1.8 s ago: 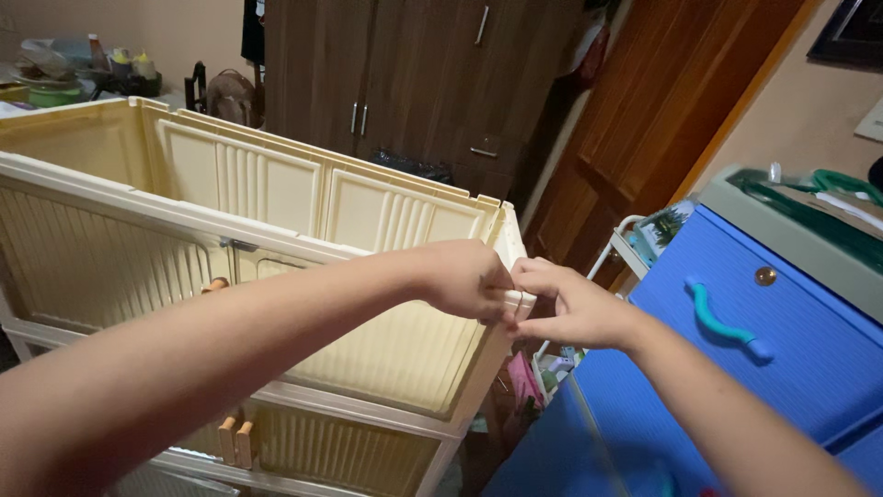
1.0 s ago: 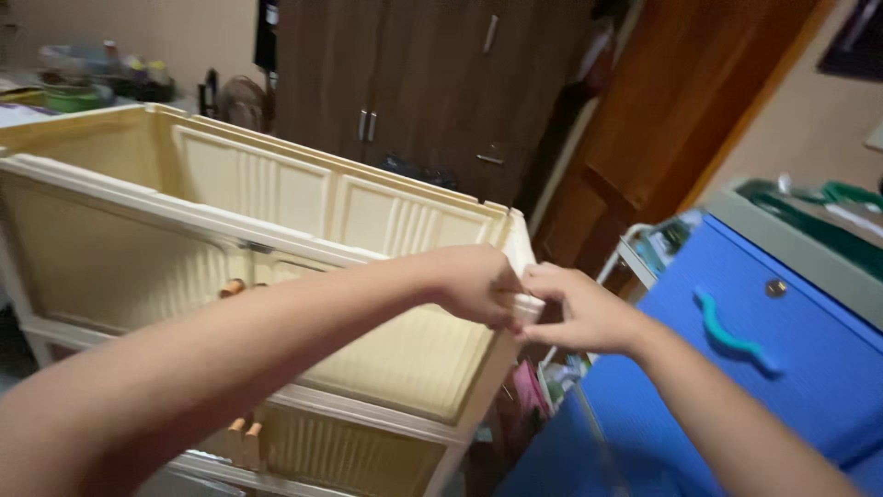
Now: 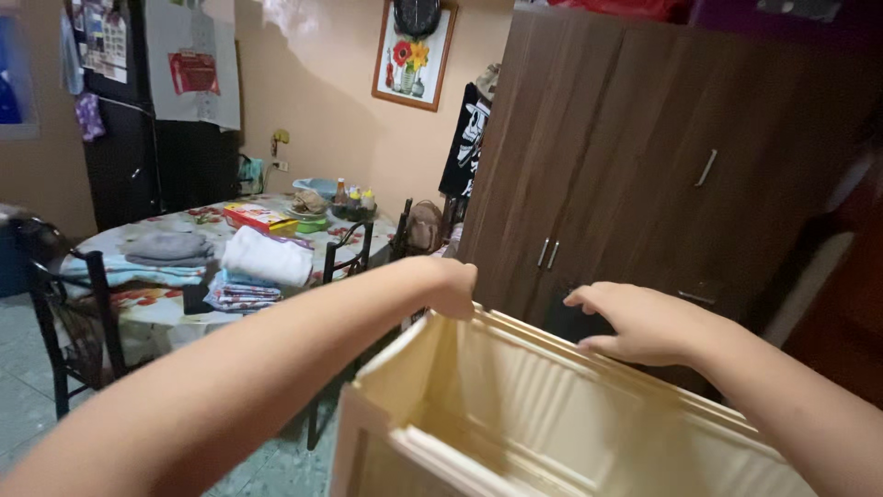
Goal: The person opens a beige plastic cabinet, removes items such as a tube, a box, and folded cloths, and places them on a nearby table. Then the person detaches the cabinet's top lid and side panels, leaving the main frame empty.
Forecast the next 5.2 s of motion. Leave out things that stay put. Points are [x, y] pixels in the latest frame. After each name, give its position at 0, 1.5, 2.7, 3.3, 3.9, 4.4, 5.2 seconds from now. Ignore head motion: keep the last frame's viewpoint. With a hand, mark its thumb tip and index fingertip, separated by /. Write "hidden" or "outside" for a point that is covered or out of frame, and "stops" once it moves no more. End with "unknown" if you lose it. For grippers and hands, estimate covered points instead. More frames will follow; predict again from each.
beige plastic side panel: [403, 373] [422, 365] [428, 349] [422, 327] [319, 317] [245, 356] [231, 354]
beige front panel with doors: [428, 476] [428, 476] [428, 476] [428, 476] [477, 496] outside outside
left hand: [455, 312]/[449, 298] [478, 313]/[468, 297] [476, 289]/[464, 275] [438, 302]/[432, 286] [337, 382]/[375, 371] [329, 382]/[354, 369] [338, 393]/[359, 387]
right hand: [576, 353]/[569, 300] [485, 316]/[486, 305] [496, 329]/[501, 308] [514, 304]/[520, 261] [354, 425]/[407, 415] [326, 416]/[358, 414] [344, 434]/[385, 435]

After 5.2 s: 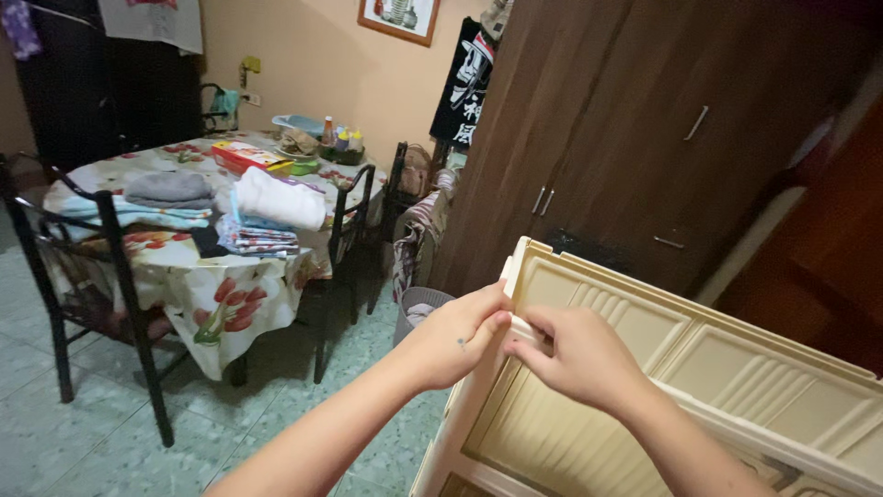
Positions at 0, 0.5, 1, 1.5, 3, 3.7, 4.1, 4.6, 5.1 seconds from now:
beige plastic side panel: [508, 276] [477, 341] [466, 364] [489, 295] [506, 311] [500, 271] [496, 245] [508, 246] [515, 239]
beige front panel with doors: [704, 456] [722, 489] [726, 487] [740, 489] outside [515, 359] [509, 359] [523, 370] [521, 375]
left hand: [504, 318]/[505, 314] [504, 306]/[516, 311] [521, 355]/[535, 360] [501, 417]/[514, 421] [609, 307]/[604, 304] [509, 268]/[505, 257] [505, 270]/[494, 261] [508, 276]/[513, 261] [506, 307]/[504, 306]
right hand: [510, 350]/[541, 347] [519, 328]/[520, 349] [593, 405]/[593, 419] [584, 484]/outside [691, 389]/[680, 389] [550, 376]/[556, 376] [519, 355]/[515, 343] [515, 349]/[529, 343] [513, 357]/[519, 345]

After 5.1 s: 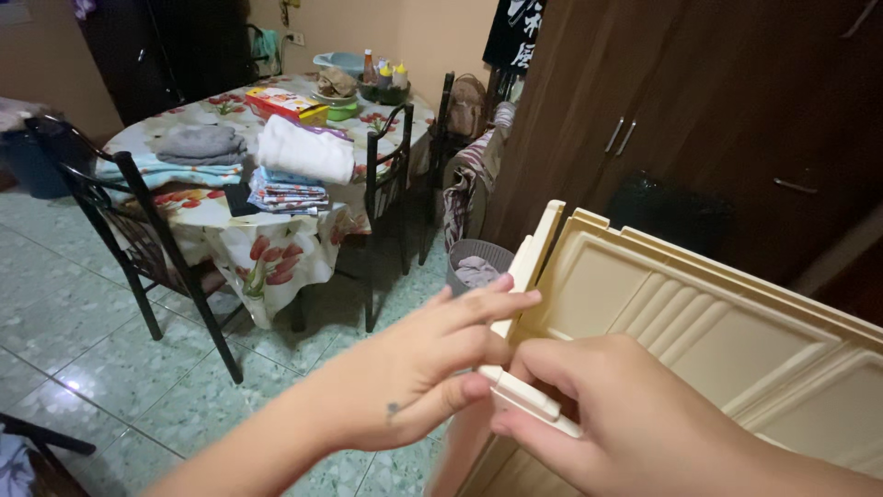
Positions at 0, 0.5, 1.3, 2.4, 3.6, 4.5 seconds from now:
beige plastic side panel: [528, 269] [514, 263] [582, 295] [553, 291] [548, 301] [557, 306]
beige front panel with doors: [510, 463] [488, 461] outside outside outside outside
left hand: [487, 384]/[502, 362] [484, 370]/[502, 354] [523, 381]/[552, 341] [524, 345]/[544, 337] [536, 380]/[557, 326] [527, 411]/[543, 324]
right hand: [506, 434]/[522, 409] [501, 430]/[530, 409] [521, 419]/[550, 391] [519, 379]/[543, 383] [535, 389]/[550, 396] [525, 411]/[544, 332]

